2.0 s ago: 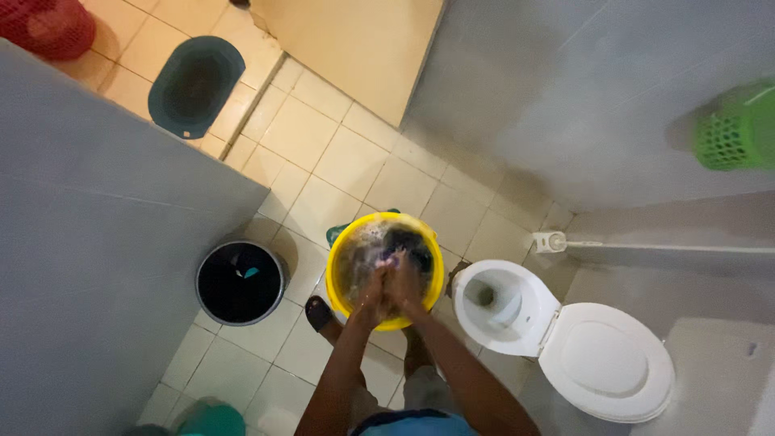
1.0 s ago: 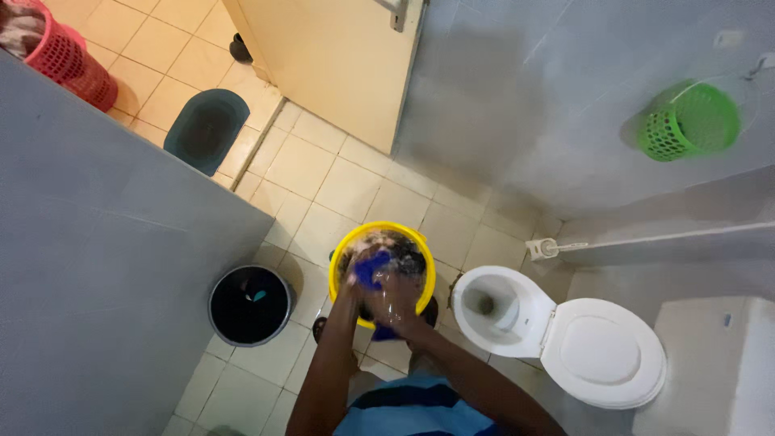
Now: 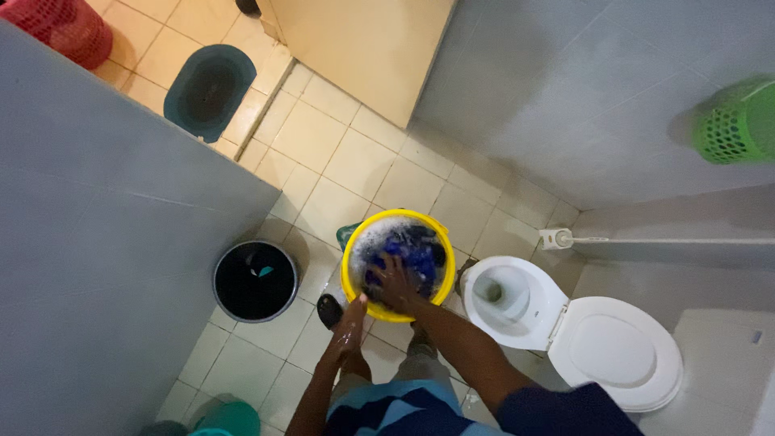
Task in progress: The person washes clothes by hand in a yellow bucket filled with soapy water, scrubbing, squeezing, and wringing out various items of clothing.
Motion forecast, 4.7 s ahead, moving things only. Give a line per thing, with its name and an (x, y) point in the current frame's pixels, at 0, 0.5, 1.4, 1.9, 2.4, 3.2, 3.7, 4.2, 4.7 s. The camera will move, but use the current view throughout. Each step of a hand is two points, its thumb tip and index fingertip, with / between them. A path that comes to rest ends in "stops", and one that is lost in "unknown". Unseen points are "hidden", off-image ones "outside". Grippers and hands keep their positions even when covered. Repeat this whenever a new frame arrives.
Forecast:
blue garment with white stripes: (409, 260) (407, 250) (390, 275) (417, 287) (413, 263) (402, 263) (405, 299) (404, 274) (406, 258)
left hand: (363, 303)/(363, 298) (364, 309)/(368, 303) (393, 269)/(375, 242) (435, 293)/(440, 261) (409, 270)/(403, 249) (430, 298)/(418, 266) (405, 320)/(431, 315) (410, 295)/(417, 284) (428, 282)/(423, 269)
right hand: (370, 291)/(371, 266) (372, 287)/(372, 271) (408, 288)/(401, 275) (433, 303)/(454, 262) (422, 261)/(426, 241) (410, 270)/(408, 221) (447, 268)/(362, 251) (386, 269)/(391, 248) (393, 257)/(402, 250)

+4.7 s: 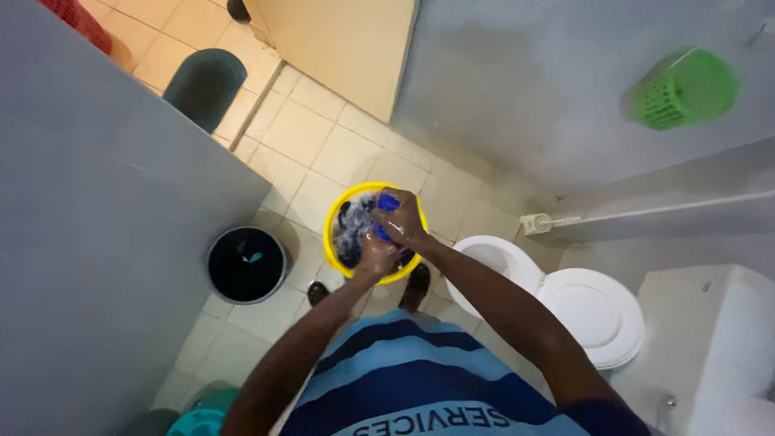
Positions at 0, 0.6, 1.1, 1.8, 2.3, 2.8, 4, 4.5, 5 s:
blue garment with white stripes: (385, 217) (347, 227) (264, 238) (265, 257) stops
dark navy garment: hidden hidden (380, 233) (369, 229) (372, 232) (379, 250) (397, 211) (357, 216) (389, 218)
left hand: (406, 241)/(402, 230) (354, 251)/(350, 248) (250, 247)/(257, 251) (353, 250)/(362, 249) (361, 228)/(371, 224) (369, 219)/(367, 220) (381, 200)/(389, 186) (259, 161)/(265, 149) (379, 229)/(367, 186)
right hand: (374, 214)/(381, 207) (420, 223)/(420, 220) (396, 231)/(398, 233) (348, 260)/(355, 235) (352, 251)/(360, 260) (363, 222)/(361, 229) (434, 209)/(417, 194) (460, 173)/(462, 142) (407, 210)/(416, 148)

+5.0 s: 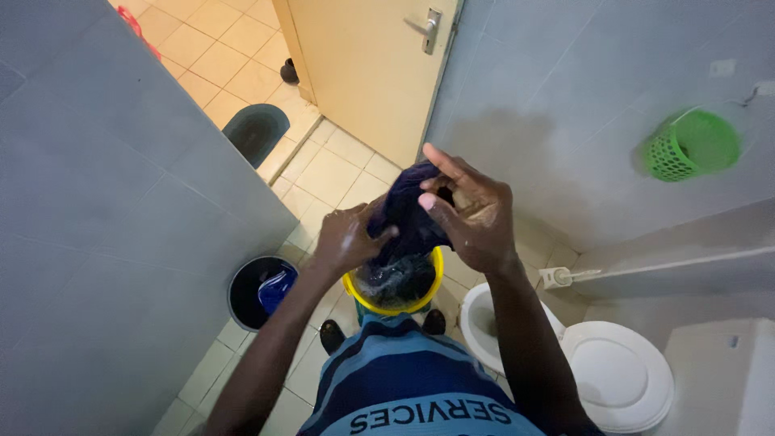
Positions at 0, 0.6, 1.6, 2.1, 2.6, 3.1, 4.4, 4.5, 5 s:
dark navy garment: (409, 216) (395, 249) (391, 256) (372, 244) (400, 281) (400, 257) (384, 252) (376, 243) (415, 235)
left hand: (398, 233)/(389, 197) (367, 254)/(373, 235) (392, 274)/(390, 270) (376, 248)/(386, 256) (386, 239)/(395, 256) (382, 230)/(387, 242) (378, 291)/(359, 266) (383, 278)/(364, 251) (388, 240)/(385, 225)
right hand: (427, 197)/(435, 150) (421, 259)/(425, 258) (389, 254)/(397, 247) (372, 244)/(378, 253) (379, 228)/(384, 235) (385, 215)/(396, 218) (377, 255)/(380, 245) (373, 247)/(374, 235) (428, 236)/(441, 228)

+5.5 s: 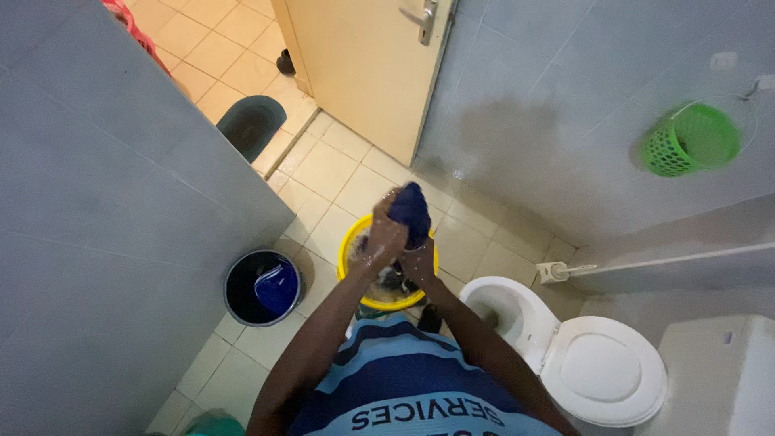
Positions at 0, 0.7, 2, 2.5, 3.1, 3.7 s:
dark navy garment: (411, 214) (377, 203) (375, 222) (341, 242) (256, 256) (265, 273)
left hand: (403, 216)/(407, 192) (395, 246)/(383, 191) (395, 252)/(386, 236) (345, 262)/(340, 253) (264, 275)/(268, 278) (302, 287)/(303, 282)
right hand: (394, 242)/(405, 225) (391, 187)/(391, 169) (357, 225)/(366, 211) (376, 226)/(389, 221) (363, 284)/(369, 288) (393, 273)/(396, 267)

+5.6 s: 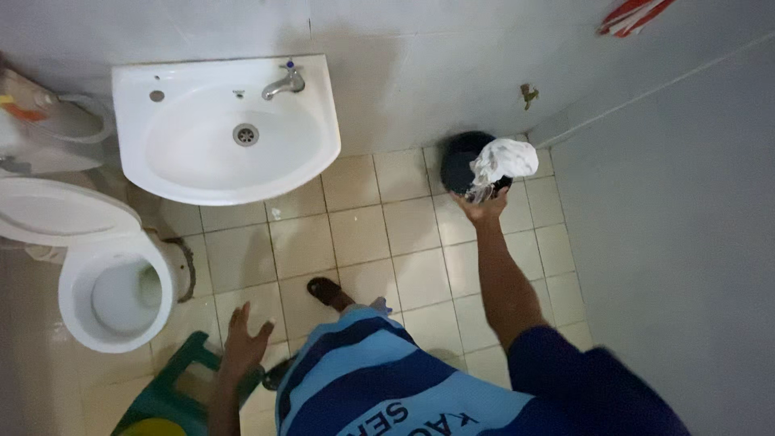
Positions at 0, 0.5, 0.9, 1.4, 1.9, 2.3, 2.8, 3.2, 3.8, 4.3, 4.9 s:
white cloth: (503, 163) (487, 214) stops
left hand: (276, 323)/(246, 303) (224, 408)/(227, 404) outside outside outside outside outside outside outside outside outside
right hand: (511, 185)/(483, 177) (296, 291)/(297, 290) (261, 331)/(253, 336) (251, 372)/(259, 361) (282, 380)/(281, 364) (222, 406)/(231, 397) outside/(214, 414) (271, 395)/(284, 385) outside/(237, 417) outside outside

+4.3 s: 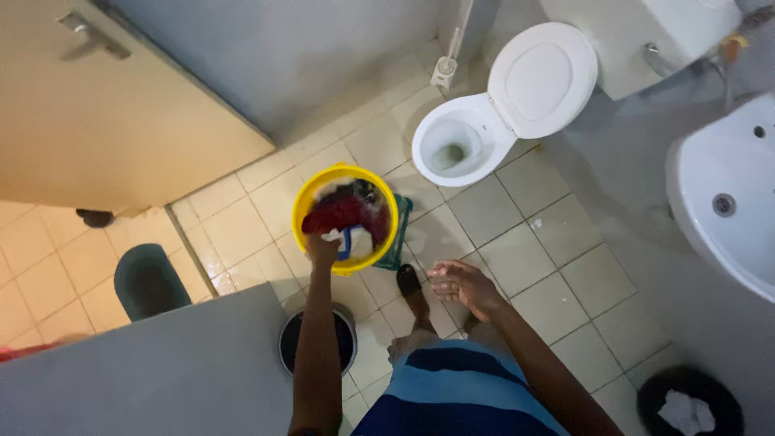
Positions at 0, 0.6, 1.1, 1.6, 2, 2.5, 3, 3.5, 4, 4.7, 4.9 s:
white and blue garment: (349, 243) (502, 293) (751, 410) outside outside outside outside outside outside hidden hidden
dark red garment: (345, 217) (321, 222) stops
left hand: (340, 233)/(319, 222) (592, 365)/(586, 331) (669, 344)/(646, 345) (715, 372)/(691, 346) (736, 377)/(706, 354) outside/(770, 378) (765, 422)/(730, 401) (749, 424)/(713, 401) (680, 423)/(655, 402) outside/(562, 423) outside/(544, 427)
right hand: (445, 267)/(436, 266) (563, 306)/(527, 288) (755, 424)/(764, 380) outside outside outside outside (679, 402)/(673, 399) (686, 426)/(673, 410) outside/(581, 429) (548, 430)/(551, 428)

